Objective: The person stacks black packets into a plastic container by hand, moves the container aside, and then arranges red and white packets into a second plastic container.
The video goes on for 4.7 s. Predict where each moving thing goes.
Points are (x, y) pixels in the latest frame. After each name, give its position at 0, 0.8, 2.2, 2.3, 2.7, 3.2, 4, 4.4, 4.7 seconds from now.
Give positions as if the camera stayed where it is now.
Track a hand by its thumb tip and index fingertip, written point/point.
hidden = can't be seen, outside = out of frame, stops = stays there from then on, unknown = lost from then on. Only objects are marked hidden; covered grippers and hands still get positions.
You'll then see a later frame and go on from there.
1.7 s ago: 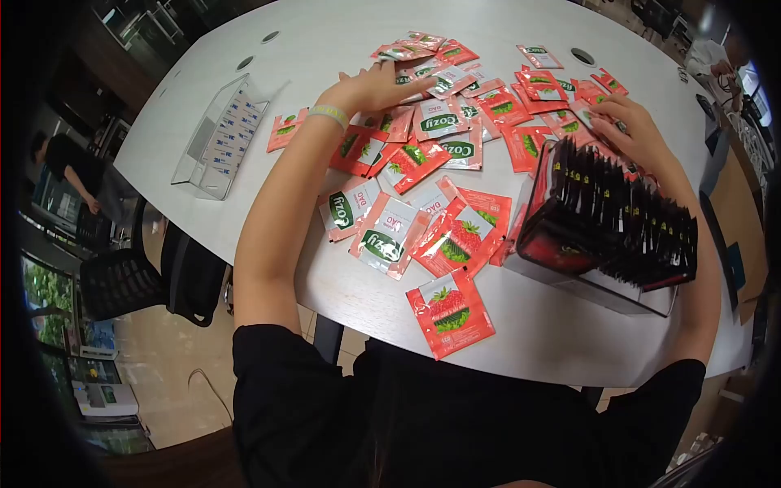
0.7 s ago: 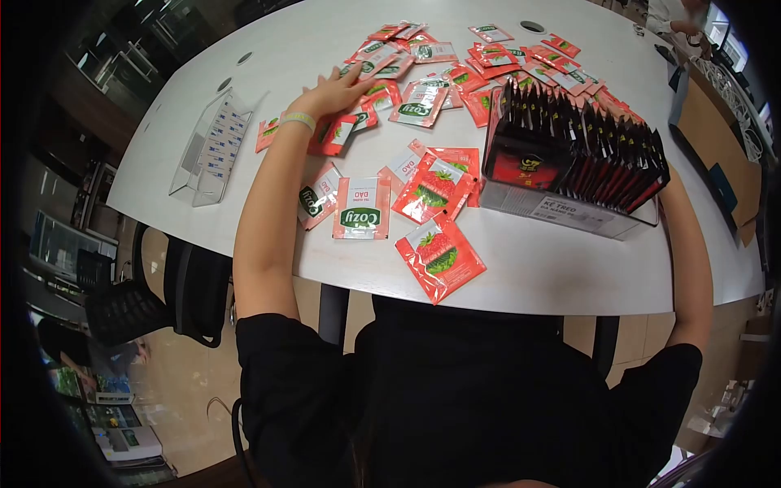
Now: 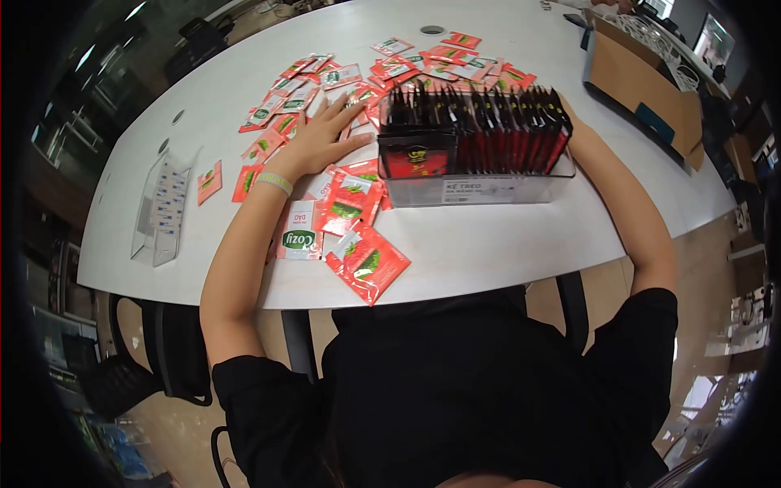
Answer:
clear container of black packets: (473, 149) (473, 149) (473, 149) (473, 149) (473, 149) (464, 141) (460, 133) (476, 141) (489, 144)
left hand: (367, 143)/(359, 103) (337, 110)/(333, 106) (351, 230)/(361, 137) (353, 204)/(349, 125) (349, 152)/(341, 117) (363, 166)/(353, 124) (368, 110)/(378, 93) (372, 135)/(381, 112) (373, 269)/(382, 153)
right hand: (516, 112)/(511, 106) (530, 110)/(522, 97) (564, 145)/(547, 100) (561, 130)/(547, 99) (551, 90)/(546, 85) (564, 59)/(560, 59) (536, 93)/(534, 73) (533, 111)/(526, 86) (526, 107)/(512, 87)

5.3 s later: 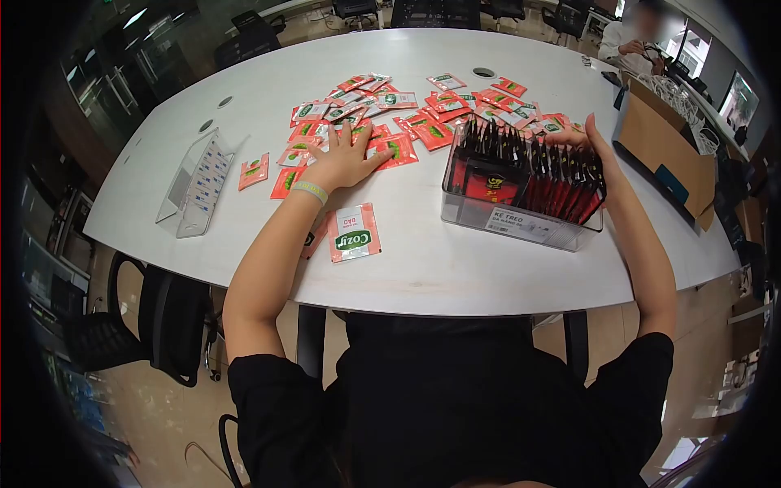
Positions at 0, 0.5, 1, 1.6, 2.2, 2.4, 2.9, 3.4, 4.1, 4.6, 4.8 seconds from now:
clear container of black packets: (524, 187) (498, 208) (498, 207) (498, 207) (498, 207) (498, 207) (498, 207) (498, 207) (490, 208) stops
red strawberry tea packet: (390, 150) (397, 135) (399, 134) (394, 143) (394, 143) (394, 143) (394, 143) (394, 143) hidden hidden hidden
pile of red and white tea packets: (409, 120) (427, 114) (437, 117) (427, 119) (422, 119) (417, 119) (408, 122) (438, 120) stops
left hand: (394, 158)/(366, 129) (387, 142)/(366, 121) (390, 141)/(370, 120) (356, 117)/(324, 107) (352, 123)/(332, 104) (282, 118)/(252, 118) (301, 137)/(295, 123) (262, 101)/(267, 120) (450, 241)/(429, 114) (427, 229)/(431, 124) (427, 229)/(425, 118)
right hand: (591, 113)/(545, 139) (568, 108)/(520, 145) (515, 126)/(511, 109) (522, 108)/(530, 80) (512, 128)/(516, 91) (531, 99)/(548, 76) (522, 87)/(524, 80) (613, 231)/(572, 118) (559, 263)/(567, 134) (581, 222)/(555, 144) (577, 190)/(567, 157)

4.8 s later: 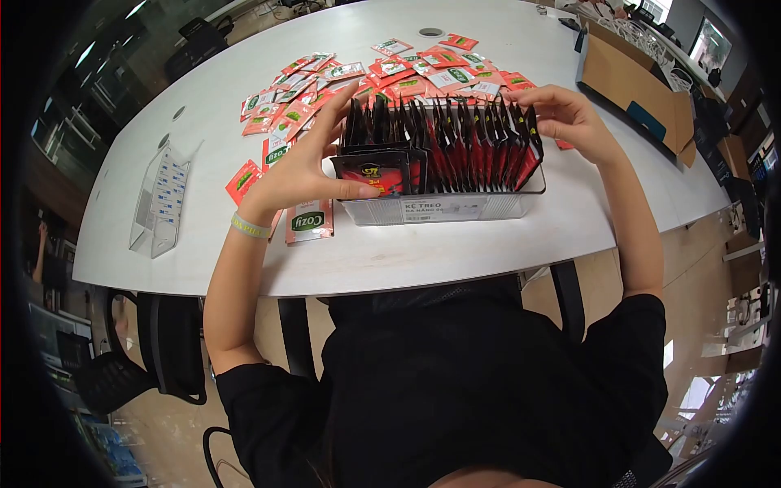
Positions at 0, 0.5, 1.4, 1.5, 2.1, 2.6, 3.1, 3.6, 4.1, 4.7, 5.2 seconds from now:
clear container of black packets: (438, 165) (437, 164) (434, 160) (434, 160) (434, 160) (434, 160) (434, 160) (434, 160) (434, 160) (436, 142) (235, 110)
black and red G7 coffee packet: (532, 129) (605, 103) (557, 131) (555, 125) (423, 140) (383, 177) (388, 175) (382, 173) (376, 169) hidden hidden
left hand: (374, 196)/(356, 83) (378, 174)/(381, 92) (384, 176)/(397, 122) (381, 178)/(388, 114) (378, 151)/(379, 94) (380, 167)/(391, 112) (373, 163)/(384, 150) (371, 169)/(378, 153) (339, 118)/(353, 109) (387, 200)/(348, 95) (198, 171)/(150, 134)
right hand: (537, 131)/(519, 98) (619, 64)/(605, 56) (554, 88)/(551, 88) (556, 80)/(553, 77) (440, 125)/(450, 111) (400, 191)/(395, 174) (409, 189)/(401, 165) (474, 122)/(475, 68) (534, 92)/(526, 83) (531, 186)/(536, 68) (501, 189)/(538, 60)

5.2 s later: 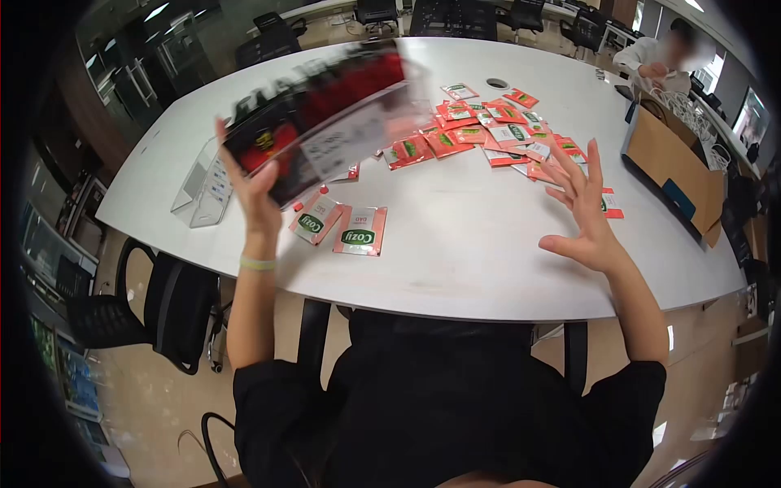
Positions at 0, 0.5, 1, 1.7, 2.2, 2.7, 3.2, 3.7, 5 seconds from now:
clear container of black packets: (323, 122) (241, 156) (249, 157) (261, 158) stops
empty clear container with blue-printed tape: (203, 183) (203, 183) (203, 183) (203, 183) (203, 183) (196, 179) (251, 128) (517, 260) (510, 222)
red and white Cozy tea packet: (608, 203) (608, 203) (608, 203) (608, 203) (608, 203) (608, 203) hidden hidden (614, 234)
left hand: (276, 166)/(230, 116) (225, 167)/(186, 167) (245, 168)/(195, 165) (233, 180)/(176, 183) (199, 193)/(161, 177) (178, 192)/(144, 205) (152, 232)/(156, 189) (424, 282)/(398, 200) (449, 202)/(438, 139)
right hand: (538, 246)/(591, 137) (559, 183)/(608, 113) (576, 192)/(624, 131) (584, 186)/(629, 126) (586, 182)/(628, 126) (583, 181)/(620, 125) (574, 194)/(592, 137) (581, 203)/(584, 170) (603, 227)/(612, 212)

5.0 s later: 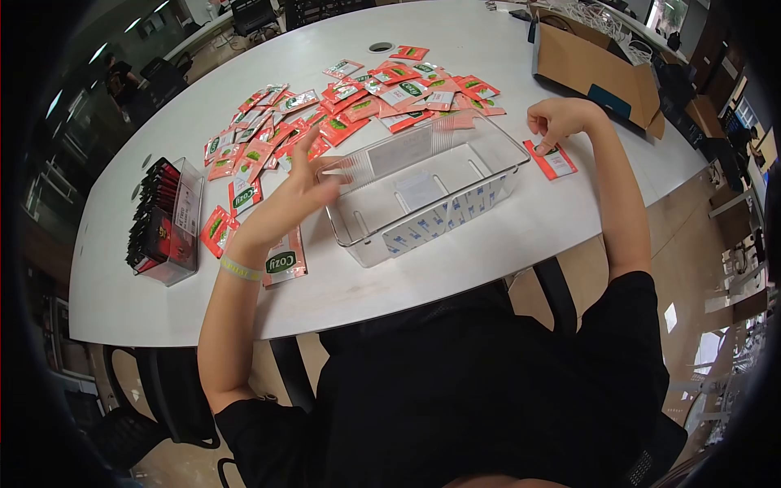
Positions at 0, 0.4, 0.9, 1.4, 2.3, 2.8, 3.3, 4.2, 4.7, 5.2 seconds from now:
empty clear container with blue-printed tape: (425, 189) (436, 195) (428, 213) stops
stack of red and white Cozy packets: hidden hidden (384, 129) (373, 125) (355, 110) (333, 122) (349, 121) (355, 124) (337, 119) (334, 122)
red and white Cozy tea packet: (550, 157) (477, 108) (385, 130) (374, 127) hidden hidden hidden hidden hidden hidden
left hand: (347, 195)/(321, 129) (345, 177)/(357, 126) (394, 132)/(396, 141) (380, 126)/(384, 128) (371, 117)/(383, 120) (346, 110)/(357, 110) (339, 103)/(364, 112) (371, 127)/(372, 123) (360, 116)/(366, 120) (351, 104)/(357, 111)
right hand: (536, 154)/(541, 136) (473, 92)/(487, 91) (448, 81)/(441, 72) (482, 99)/(467, 91) (412, 86)/(410, 84) (422, 121)/(416, 105) (420, 128)/(411, 114) (404, 118)/(386, 112) (385, 98)/(391, 79) (410, 87)/(400, 84)

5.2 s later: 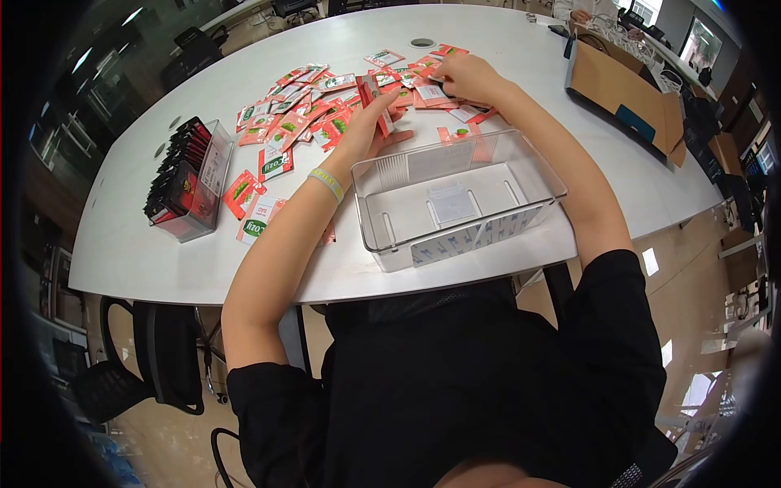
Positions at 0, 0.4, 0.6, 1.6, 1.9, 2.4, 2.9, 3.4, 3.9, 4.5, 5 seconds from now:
stack of red and white Cozy packets: (375, 104) (369, 104) (387, 111) (396, 111) (394, 110) (387, 108) (385, 104) (386, 114) (362, 90) (368, 77) (392, 60)
red and white Cozy tea packet: (433, 93) (409, 85) (406, 114) hidden hidden hidden hidden hidden hidden hidden hidden
red and white Cozy tea packet: hidden hidden hidden hidden hidden (454, 80) (443, 77) (402, 112) hidden hidden hidden
left hand: (394, 89)/(398, 98) (384, 84)/(390, 91) (408, 96)/(410, 98) (426, 121)/(413, 112) (420, 115)/(411, 115) (415, 107)/(412, 111) (409, 98)/(408, 110) (415, 108)/(412, 106) (373, 87)/(382, 82) (383, 90)/(407, 77) (409, 137)/(386, 109)
right hand: (449, 83)/(439, 79) (426, 71)/(423, 74) (405, 90)/(405, 94) (449, 107)/(448, 81) (445, 95)/(462, 89) (455, 86)/(454, 76) (453, 79)/(446, 76) (411, 100)/(410, 96) (404, 102)/(378, 15) (385, 110)/(344, 29) (394, 85)/outside

